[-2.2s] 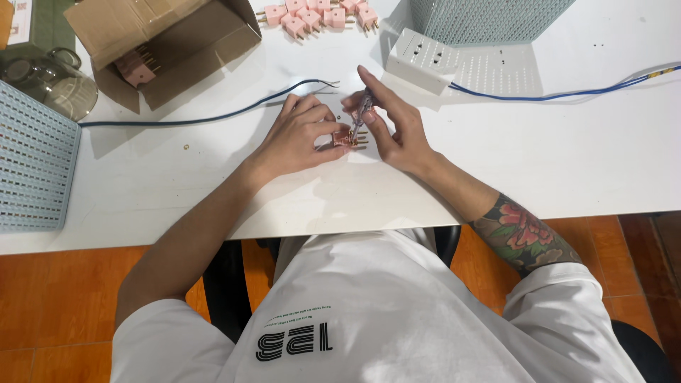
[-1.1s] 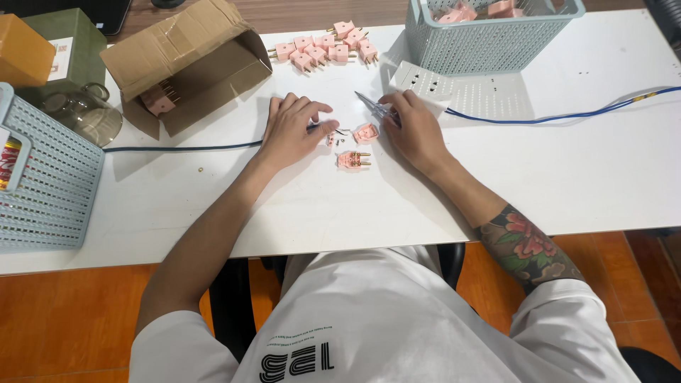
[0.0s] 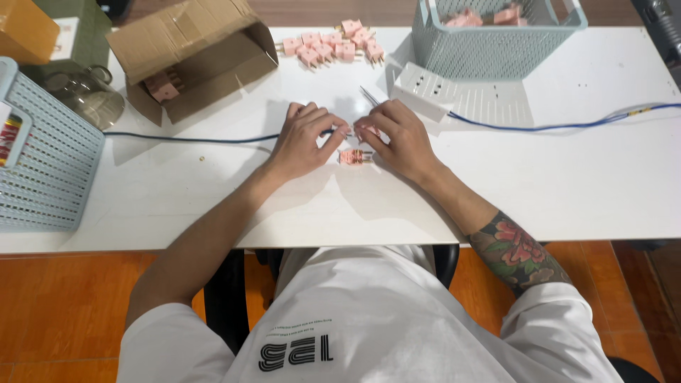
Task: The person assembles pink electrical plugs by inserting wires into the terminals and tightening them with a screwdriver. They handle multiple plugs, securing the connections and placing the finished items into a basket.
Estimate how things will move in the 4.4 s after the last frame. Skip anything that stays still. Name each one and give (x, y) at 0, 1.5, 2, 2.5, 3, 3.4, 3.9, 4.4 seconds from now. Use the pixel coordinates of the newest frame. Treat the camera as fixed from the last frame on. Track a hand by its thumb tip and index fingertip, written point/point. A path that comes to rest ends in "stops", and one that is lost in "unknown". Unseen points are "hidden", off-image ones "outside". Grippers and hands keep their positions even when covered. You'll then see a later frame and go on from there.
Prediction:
brass plug pin: (365, 152) (365, 152) (365, 152) (363, 150) (363, 149) (362, 139) (352, 133) (351, 135)
left hand: (347, 130)/(344, 128) (353, 144)/(336, 139) (333, 129)/(321, 134) (347, 167)/(336, 143) (345, 161)/(335, 147) (346, 155)/(333, 143) (339, 124)/(328, 131) (344, 130)/(328, 132)
right hand: (357, 126)/(360, 121) (362, 128)/(360, 126) (366, 130)/(366, 130) (370, 152)/(371, 145) (366, 150)/(367, 142) (364, 140)/(366, 137) (359, 136)/(359, 130) (357, 138)/(360, 132)

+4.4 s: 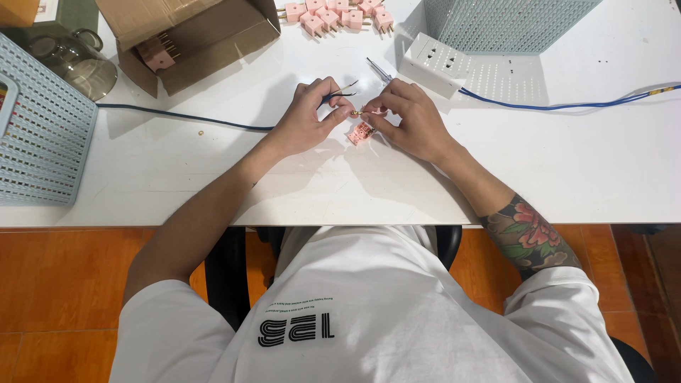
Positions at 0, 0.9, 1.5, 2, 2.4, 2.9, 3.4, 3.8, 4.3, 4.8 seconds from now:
brass plug pin: (359, 114) (356, 108) (358, 109) (355, 107) (380, 92) (365, 108) (365, 110) (364, 108) (362, 114) (362, 125)
left hand: (351, 109)/(334, 110) (348, 105)/(334, 109) (351, 109)/(329, 109) (350, 105)/(325, 105) (334, 96)/(324, 110) (343, 111)/(339, 122) (343, 113)/(338, 122) (349, 115)/(338, 124) (346, 114)/(338, 126) (359, 148)/(350, 118)
right hand: (364, 118)/(367, 112) (360, 113)/(358, 108) (361, 114)/(359, 107) (361, 111)/(356, 102) (382, 100)/(379, 91) (371, 114)/(365, 105) (370, 115)/(366, 106) (364, 117)/(365, 110) (364, 118)/(364, 112) (362, 127)/(363, 120)

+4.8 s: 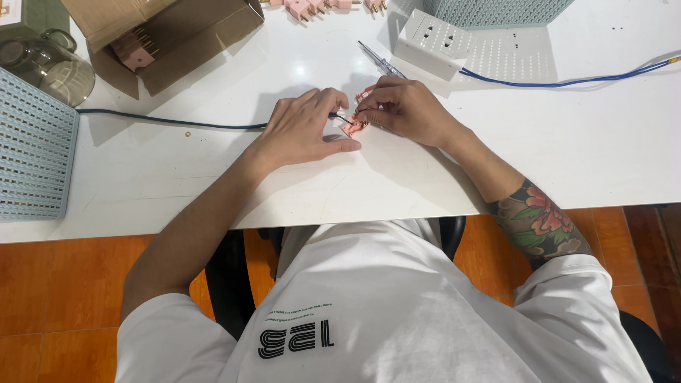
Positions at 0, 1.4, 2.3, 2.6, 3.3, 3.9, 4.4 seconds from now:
left hand: (355, 140)/(344, 107) (339, 126)/(345, 117) (338, 125)/(342, 110) (344, 131)/(342, 114) stops

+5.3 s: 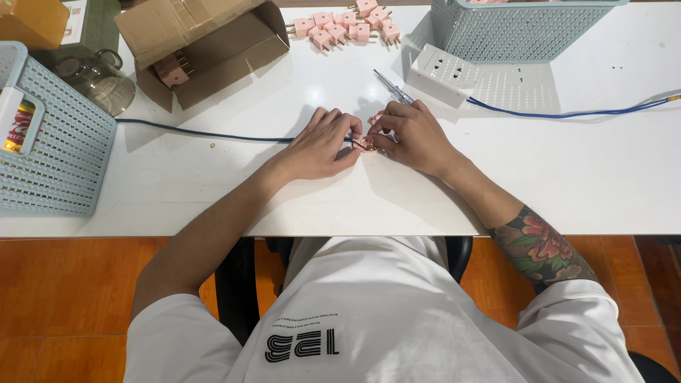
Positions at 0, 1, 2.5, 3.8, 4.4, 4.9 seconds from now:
right hand: (368, 140)/(374, 133) (365, 139)/(373, 130) (369, 142)/(371, 133) (367, 140)/(375, 133) (379, 127)/(374, 122) (366, 153)/(375, 140)

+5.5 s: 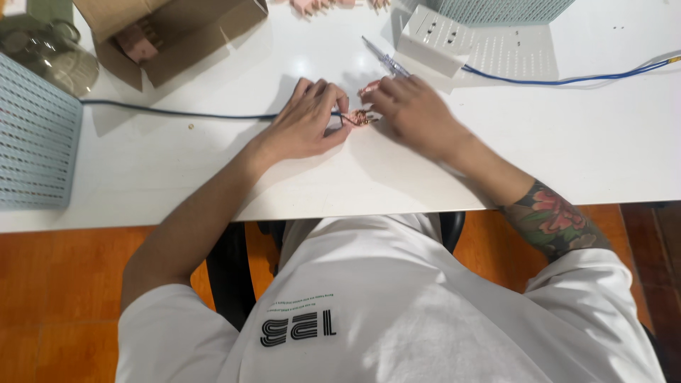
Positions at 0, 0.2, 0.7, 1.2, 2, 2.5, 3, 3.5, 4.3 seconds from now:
brass plug pin: (370, 121) (369, 120) (367, 119) (364, 113) stops
left hand: (350, 127)/(340, 112) (350, 123)/(345, 107) (354, 122)/(353, 114) (360, 119)/(357, 107) (357, 112)/(353, 113) (350, 112)/(349, 112) (352, 112)/(349, 112) (352, 111)/(349, 112) (347, 117)/(352, 110)

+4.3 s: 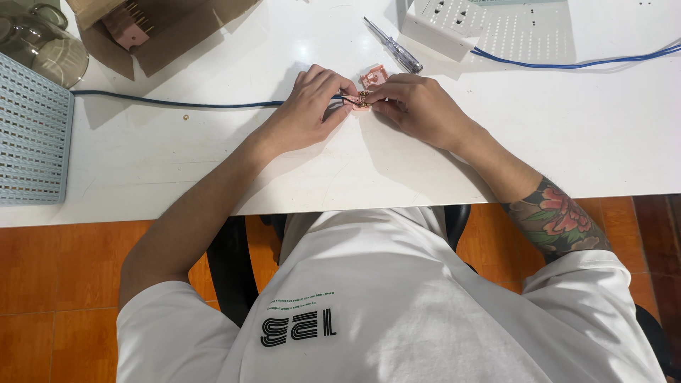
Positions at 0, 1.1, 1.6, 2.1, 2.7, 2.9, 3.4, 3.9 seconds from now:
clear-handled tester screwdriver: (395, 47) (429, 19) (386, 70) (382, 77) (371, 81) (374, 77) (376, 77) (370, 80)
right hand: (376, 106)/(365, 100) (430, 21)/(439, 18) (399, 62)/(388, 43) (398, 71)/(382, 51) (376, 77)/(363, 56) (380, 71)/(371, 52) (377, 72)/(366, 44) (373, 73)/(359, 49)

